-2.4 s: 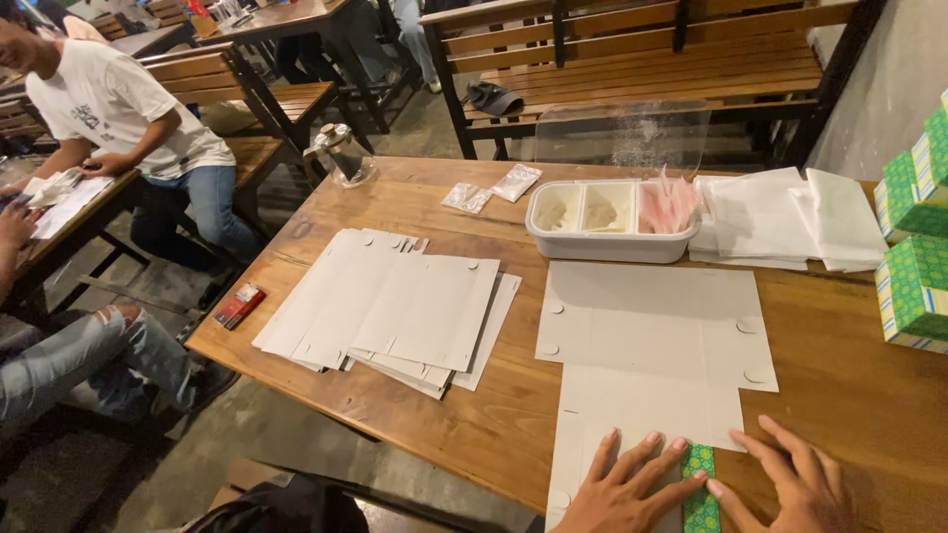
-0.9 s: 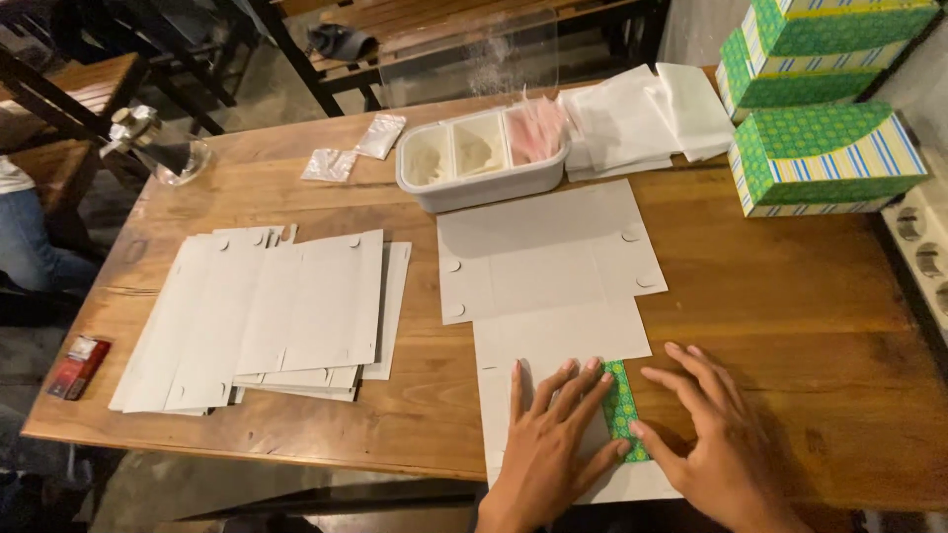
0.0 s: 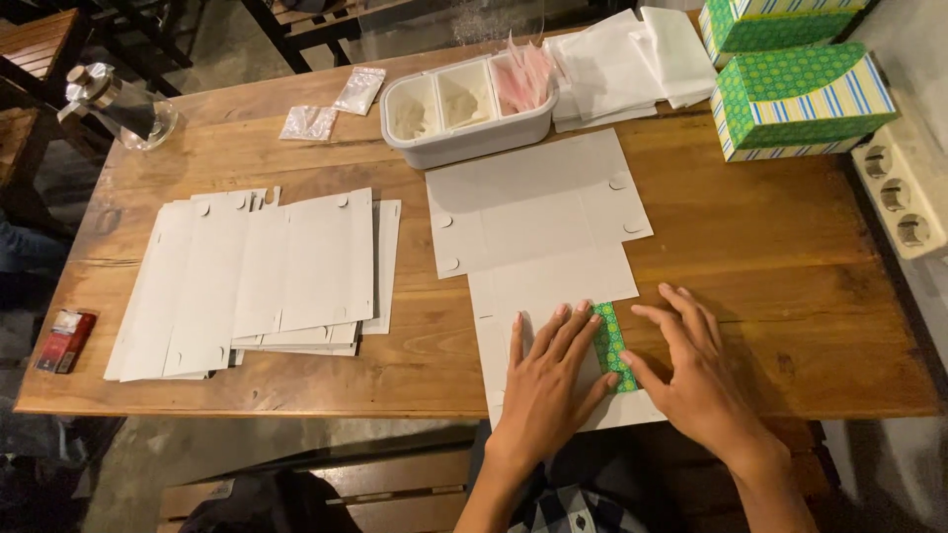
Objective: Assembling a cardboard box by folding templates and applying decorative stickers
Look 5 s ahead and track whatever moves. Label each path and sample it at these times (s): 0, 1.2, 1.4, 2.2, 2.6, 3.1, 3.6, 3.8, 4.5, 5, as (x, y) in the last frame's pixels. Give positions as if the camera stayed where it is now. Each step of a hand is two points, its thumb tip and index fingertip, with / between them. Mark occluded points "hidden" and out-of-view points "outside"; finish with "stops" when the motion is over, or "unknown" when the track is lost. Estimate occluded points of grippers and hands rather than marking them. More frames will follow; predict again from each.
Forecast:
left hand: (615, 374)/(598, 318) (511, 393)/(474, 356) (537, 409)/(514, 364) (512, 339)/(505, 312) (513, 370)/(502, 312) (510, 409)/(504, 316) (500, 332)/(500, 305) (501, 335)/(499, 304) (509, 399)/(495, 299) (498, 337)/(497, 303)
right hand: (627, 355)/(635, 309) (607, 384)/(568, 327) (603, 381)/(572, 324) (540, 373)/(539, 324) (543, 369)/(538, 321) (542, 371)/(535, 321) (543, 372)/(537, 321) (542, 375)/(535, 323) (536, 374)/(530, 322) (533, 373)/(529, 324)

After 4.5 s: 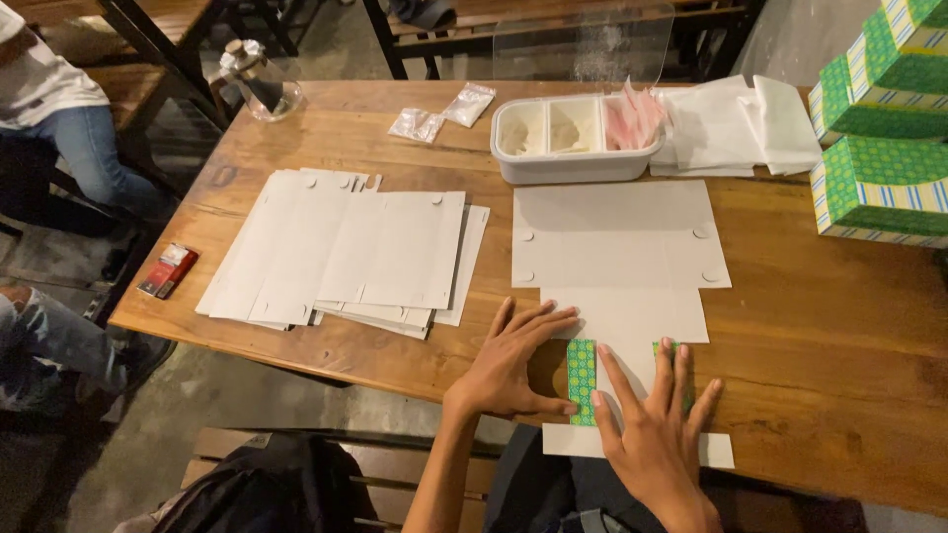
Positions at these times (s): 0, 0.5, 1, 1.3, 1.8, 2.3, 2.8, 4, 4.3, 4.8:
green patterned cardboard box template with white inside: (621, 311) (620, 311) (621, 305) (621, 306) (631, 336) (669, 380) (631, 431) (623, 385) stops
left hand: (574, 415)/(577, 318) (572, 355)/(576, 323) (580, 382)/(580, 325) (562, 411)/(579, 334) (560, 392)/(570, 372) (547, 381)/(530, 383) (529, 372)/(516, 369) (645, 349)/(653, 296) stops
right hand: (597, 400)/(601, 349) (597, 398)/(601, 350) (598, 394)/(604, 345) (674, 404)/(628, 377) (755, 419)/(739, 430) (788, 415)/(785, 383) (743, 376)/(729, 352) (663, 354)/(646, 319) (645, 392)/(657, 335) (639, 372)/(662, 321)

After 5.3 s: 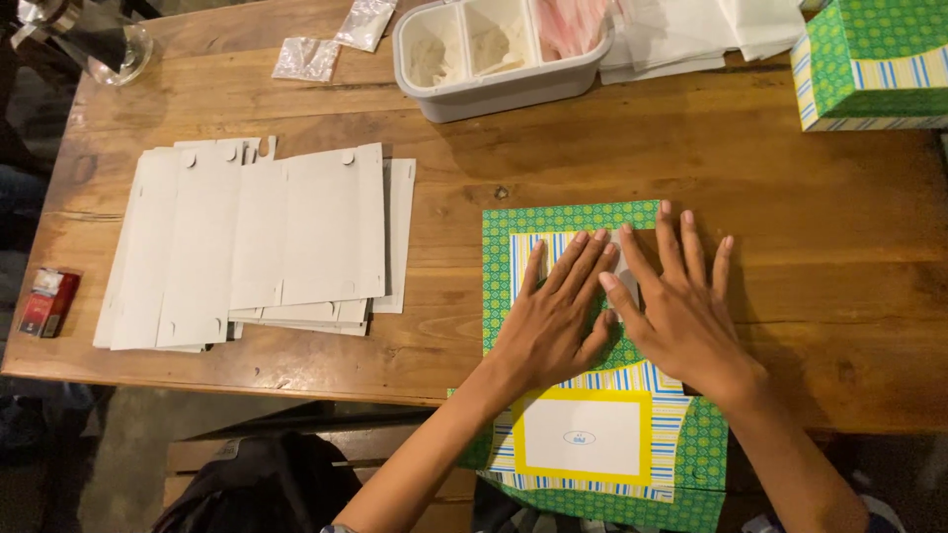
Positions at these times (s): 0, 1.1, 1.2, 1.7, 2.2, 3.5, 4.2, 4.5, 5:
left hand: (610, 312)/(614, 247) (614, 316)/(614, 249) (615, 315)/(614, 248) (598, 303)/(604, 259) (538, 344)/(465, 279) (529, 273)/(492, 212) (540, 264)/(499, 210) (546, 267)/(521, 209) (569, 259)/(515, 223)
right hand: (606, 283)/(620, 225) (618, 353)/(628, 290) (619, 333)/(628, 272) (616, 284)/(625, 228) (607, 294)/(624, 231) (559, 329)/(562, 278) stops

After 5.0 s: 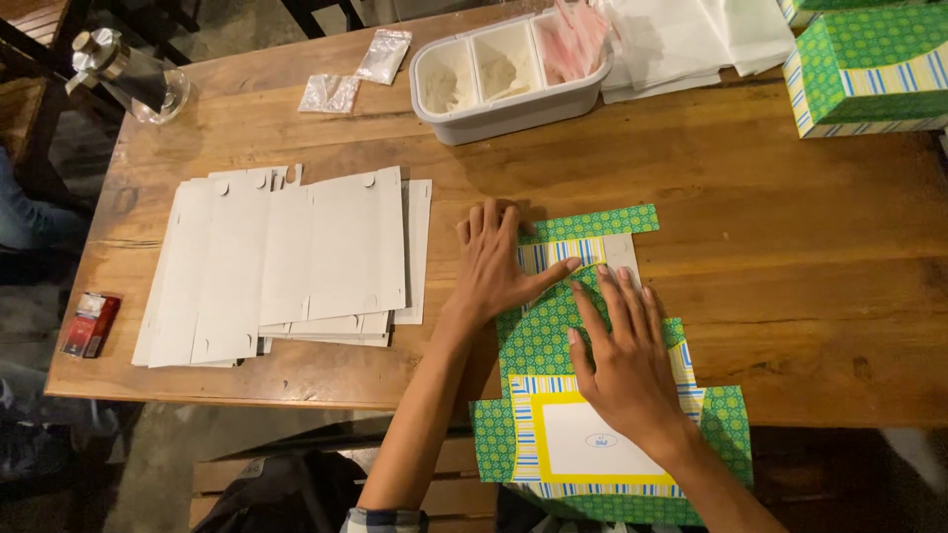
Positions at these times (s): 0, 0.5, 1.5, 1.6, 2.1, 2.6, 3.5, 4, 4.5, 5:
left hand: (578, 266)/(526, 235) (571, 272)/(546, 235) (509, 322)/(489, 280) (523, 325)/(506, 292) (528, 335)/(527, 284) (545, 375)/(532, 321) (516, 297)/(518, 242) (547, 351)/(538, 302) (544, 343)/(531, 300) (552, 300)/(524, 260)
right hand: (571, 334)/(573, 285) (572, 334)/(574, 288) (571, 342)/(576, 287) (564, 348)/(577, 288) (552, 339)/(535, 286) (550, 345)/(535, 296) (549, 342)/(540, 290) (549, 339)/(540, 291) (547, 342)/(540, 293) (547, 342)/(546, 300)

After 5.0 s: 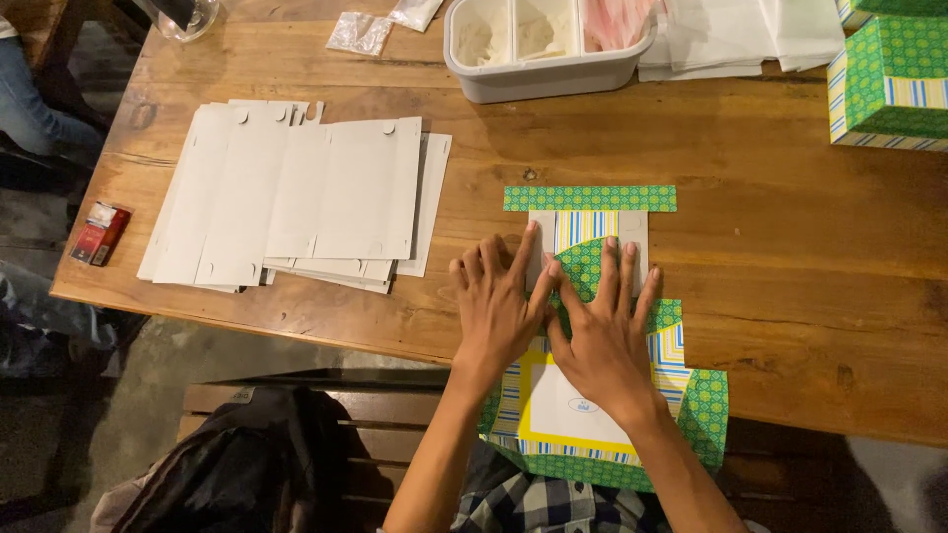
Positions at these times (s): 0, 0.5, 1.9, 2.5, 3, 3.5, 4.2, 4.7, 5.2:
green patterned cardboard box template with white inside: (592, 336) (594, 336) (595, 335) (588, 333) (640, 282) (691, 239) (610, 273) (609, 268) (608, 262)
left hand: (556, 269)/(534, 227) (555, 272)/(536, 229) (558, 250)/(534, 211) (540, 280)/(523, 244) (508, 222)/(510, 223) (534, 277)/(524, 279) (569, 361)/(598, 314) (539, 356)/(562, 337) (649, 259)/(636, 243)
right hand: (545, 309)/(550, 270) (551, 314)/(550, 265) (548, 314)/(552, 268) (663, 279)/(692, 220) (771, 225)/(795, 191) outside/(875, 230) (661, 356)/(660, 332) (727, 353)/(765, 299) (713, 300)/(708, 283)

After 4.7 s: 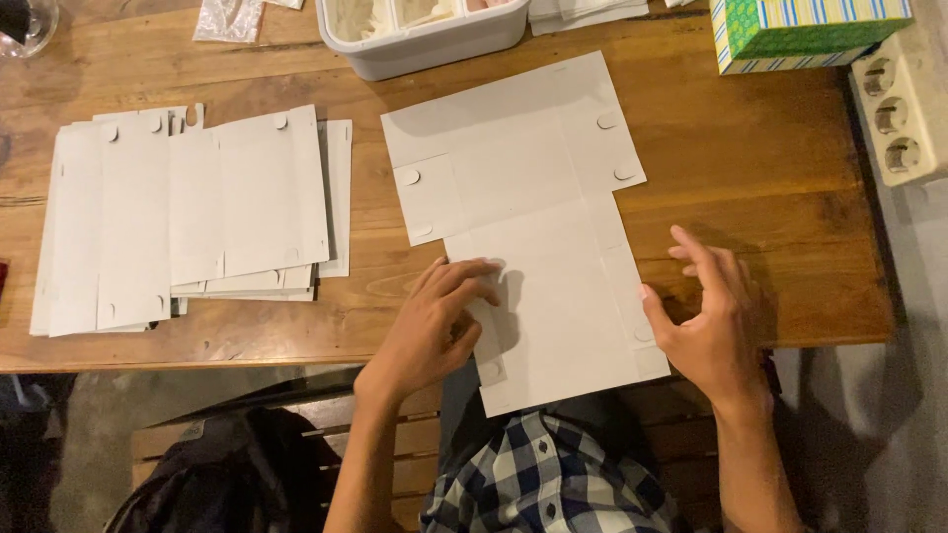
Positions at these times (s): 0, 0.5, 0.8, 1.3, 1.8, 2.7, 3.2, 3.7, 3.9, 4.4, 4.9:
left hand: (474, 329)/(493, 307) (566, 214)/(551, 199) (562, 183)/(549, 195) (571, 227)/(575, 224) (581, 240)/(565, 236) (579, 258)/(571, 230) (579, 253)/(563, 241) stops
right hand: (648, 291)/(673, 234) (630, 243)/(624, 227) (605, 245)/(591, 234) (585, 298)/(583, 249) (588, 286)/(579, 239) (585, 226)/(583, 187) (594, 264)/(606, 204) (586, 221)/(607, 165) (584, 207)/(607, 152) (589, 252)/(617, 191) (590, 243)/(626, 179)

